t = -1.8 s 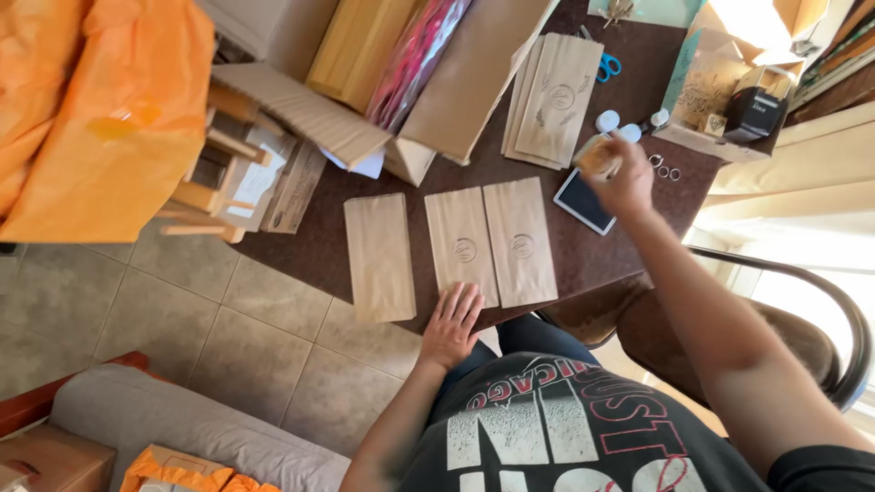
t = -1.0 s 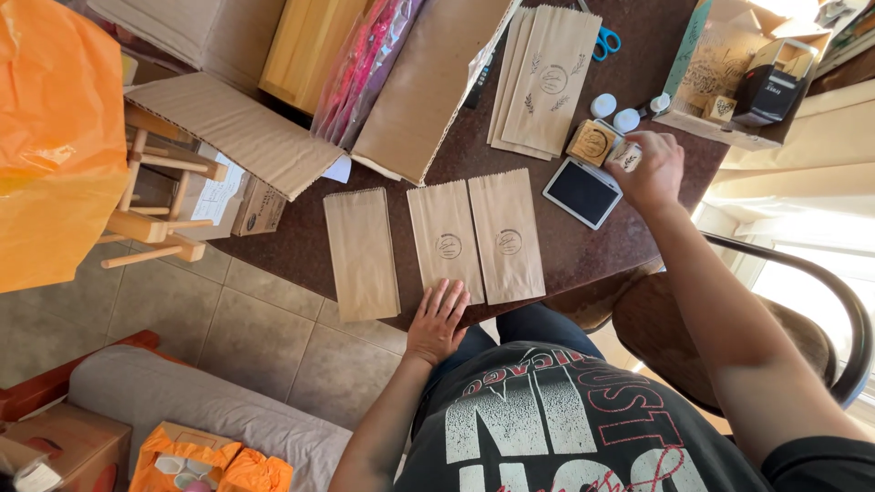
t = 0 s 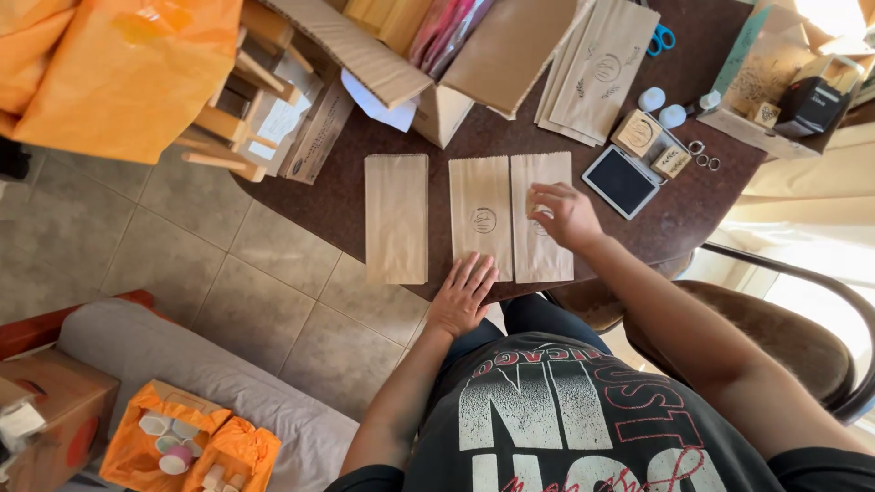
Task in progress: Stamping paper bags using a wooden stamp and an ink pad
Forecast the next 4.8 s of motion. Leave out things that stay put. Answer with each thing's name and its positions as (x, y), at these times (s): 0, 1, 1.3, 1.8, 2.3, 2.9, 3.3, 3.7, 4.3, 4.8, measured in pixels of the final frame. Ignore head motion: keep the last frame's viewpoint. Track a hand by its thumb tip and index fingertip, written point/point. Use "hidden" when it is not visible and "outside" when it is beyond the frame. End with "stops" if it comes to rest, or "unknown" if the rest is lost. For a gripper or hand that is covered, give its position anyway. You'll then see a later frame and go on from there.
small wooden stamp with lettering: (533, 204) (619, 187) (535, 203) (461, 208) (662, 166) (653, 150) stops
small wooden stamp with leaf sprig: (667, 159) (667, 159) (667, 159) (667, 159) (667, 160) (667, 163) (620, 177) (618, 172) (505, 208) (608, 187)
right hand: (526, 215)/(531, 202) (610, 197)/(621, 180) (529, 211)/(528, 196) (458, 220)/(460, 211) (646, 173)/(673, 159) (651, 176)/(682, 130) (606, 193)/(628, 174) (597, 187)/(614, 171) (500, 222)/(504, 206) (595, 200)/(613, 182)

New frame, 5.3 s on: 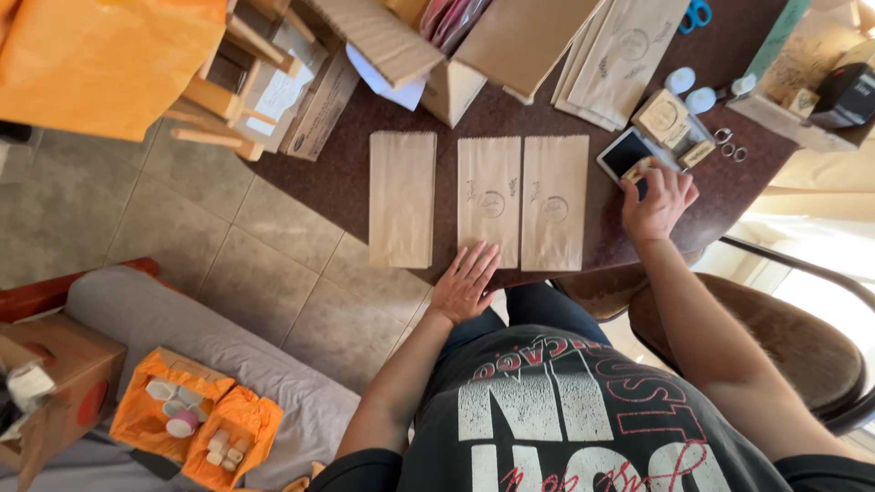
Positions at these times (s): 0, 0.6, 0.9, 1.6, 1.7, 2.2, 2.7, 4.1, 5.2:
small wooden stamp with leaf sprig: (636, 172) (578, 205) (578, 203) (695, 143) (686, 140) stops
small wooden stamp with fern leaf: (697, 153) (697, 153) (697, 153) (697, 153) (697, 153) (697, 156) (633, 170) (477, 233) (645, 176)
left hand: (496, 290)/(504, 256) (523, 301)/(543, 266) (523, 300)/(543, 265) (523, 298)/(541, 263) (522, 298)/(542, 264) (521, 298)/(541, 265) (528, 304)/(546, 267) (470, 301)/(470, 265) (470, 297)/(473, 263)
right hand: (617, 183)/(640, 175) (571, 214)/(578, 190) (568, 214)/(576, 192) (673, 149)/(708, 116) (668, 152)/(703, 113) (683, 159)/(709, 145) (621, 179)/(636, 166) (469, 244)/(473, 235) (631, 182)/(649, 176)

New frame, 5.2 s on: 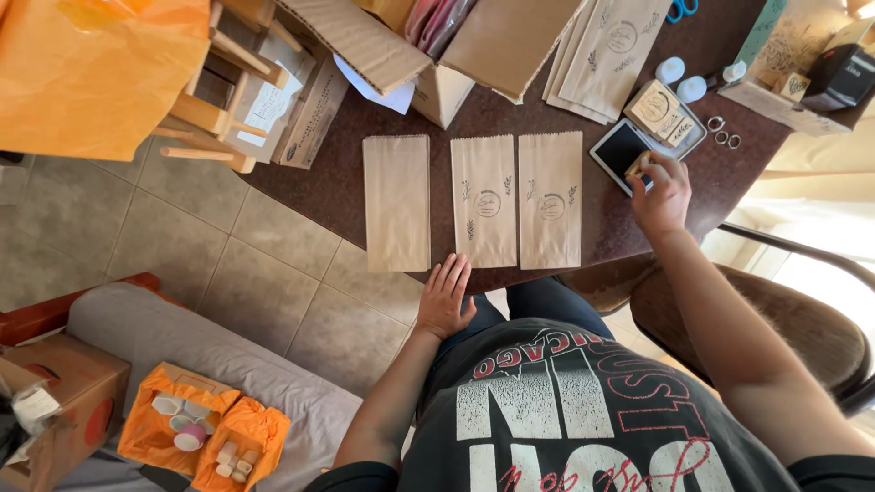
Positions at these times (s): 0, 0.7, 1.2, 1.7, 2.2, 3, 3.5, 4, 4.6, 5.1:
small wooden stamp with lettering: (670, 123) (670, 123) (670, 123) (670, 123) (670, 123) (670, 123) (670, 123) (681, 128) (633, 159) (632, 160)
small wooden stamp with fern leaf: (638, 167) (533, 232) (635, 164) (692, 142) stops
right hand: (624, 173)/(643, 166) (532, 244)/(535, 237) (622, 173)/(641, 159) (683, 152)/(708, 132) (662, 144)/(693, 109) (661, 141)/(697, 106) (653, 139)/(679, 103) (673, 136)/(704, 112) (625, 174)/(639, 148) (621, 172)/(641, 150)

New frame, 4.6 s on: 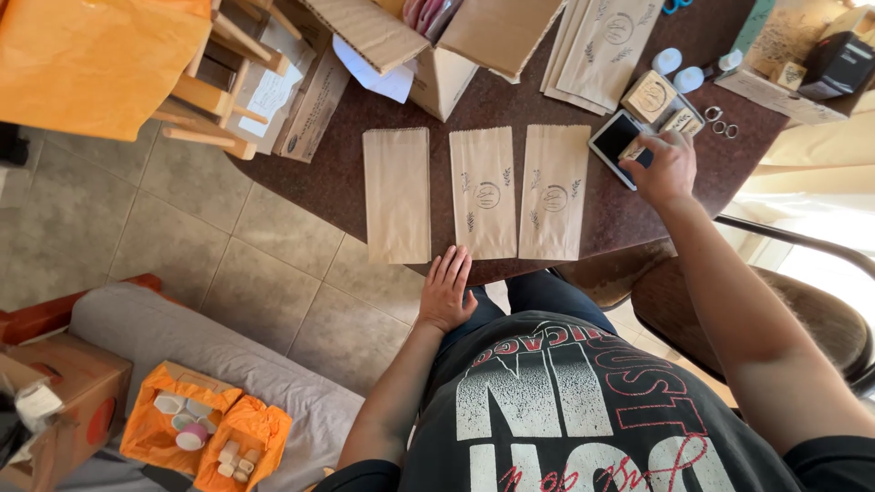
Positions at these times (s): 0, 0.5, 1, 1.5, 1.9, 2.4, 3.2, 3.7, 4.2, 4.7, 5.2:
small wooden stamp with lettering: (633, 150) (632, 151) (566, 220) (630, 153) (627, 148) (500, 217) (643, 145) stops
brown paper bag: (554, 193) (554, 193) (554, 193) (554, 193) (554, 193) (554, 193) (554, 193) (555, 184) (566, 173) (623, 21) hidden
brown paper bag: (483, 194) (483, 194) (483, 194) (483, 194) (483, 194) (483, 194) (483, 194) (483, 194) (482, 208) (502, 178) (636, 11)
left hand: (468, 291)/(471, 255) (467, 292)/(471, 254) (468, 292)/(472, 255) (466, 292)/(470, 255) (466, 294)/(469, 255) (464, 291)/(470, 256) (469, 293)/(471, 252) (515, 299)/(535, 252) (482, 289)/(489, 264) (493, 235)/(496, 236) (612, 77)/(620, 69)
right hand: (625, 166)/(639, 139) (621, 163)/(641, 141) (562, 238)/(571, 212) (622, 171)/(635, 140) (620, 166)/(630, 133) (496, 233)/(502, 209) (629, 182)/(657, 156) (569, 239)/(578, 234) (601, 231)/(599, 225) (615, 95)/(620, 92) (640, 212)/(640, 204)

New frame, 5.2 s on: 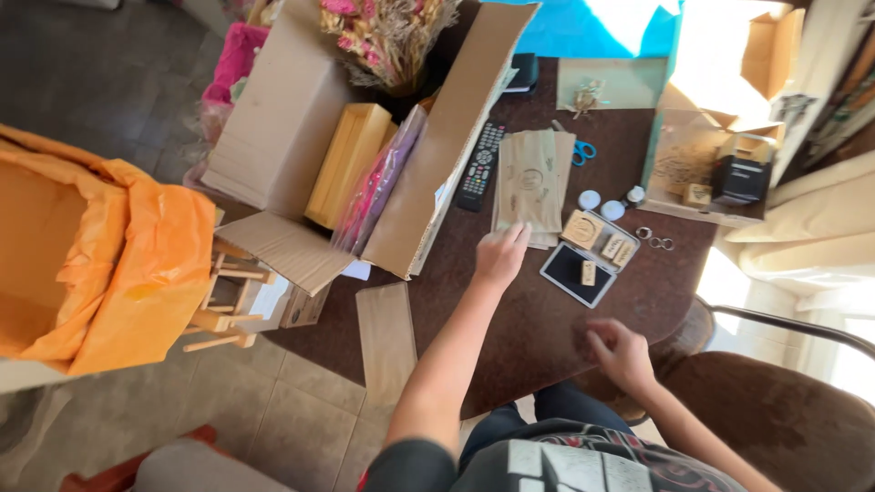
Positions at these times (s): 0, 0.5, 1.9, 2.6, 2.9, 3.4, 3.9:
large wooden stamp with round logo: (581, 230) (581, 230) (581, 230) (581, 230) (581, 230) (571, 232) (571, 275)
small wooden stamp with lettering: (588, 273) (588, 273) (582, 276) (601, 248) (595, 244) stops
brown paper bag: (387, 342) (387, 342) (486, 335) stops
left hand: (524, 232)/(528, 225) (420, 368)/(406, 348) (472, 360)/(466, 344) (466, 357)/(454, 331) stops
right hand: (590, 335)/(589, 327) (505, 337)/(503, 328) (581, 295)/(586, 273) (590, 254)/(609, 233) (588, 263)/(609, 236) (563, 251)/(571, 215) (566, 296)/(570, 268)

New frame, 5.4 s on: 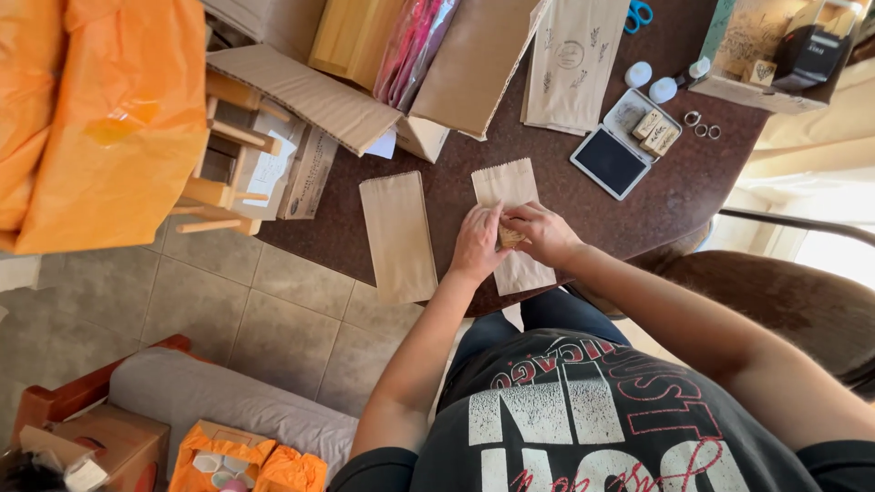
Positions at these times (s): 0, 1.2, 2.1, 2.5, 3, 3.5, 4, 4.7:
large wooden stamp with round logo: (510, 232) (623, 101) stops
small wooden stamp with lettering: (647, 124) (645, 119) (516, 214) (495, 214) (621, 169) (541, 241) (534, 241) (600, 152)
left hand: (507, 255)/(503, 202) (502, 271)/(478, 237) (515, 282)/(495, 245) stops
right hand: (513, 252)/(505, 225) (633, 137)/(657, 111) (504, 219)/(505, 209) (487, 226)/(497, 222) (604, 170)/(618, 157) (536, 250)/(543, 242) (526, 248)/(531, 240) (634, 151)/(660, 127)

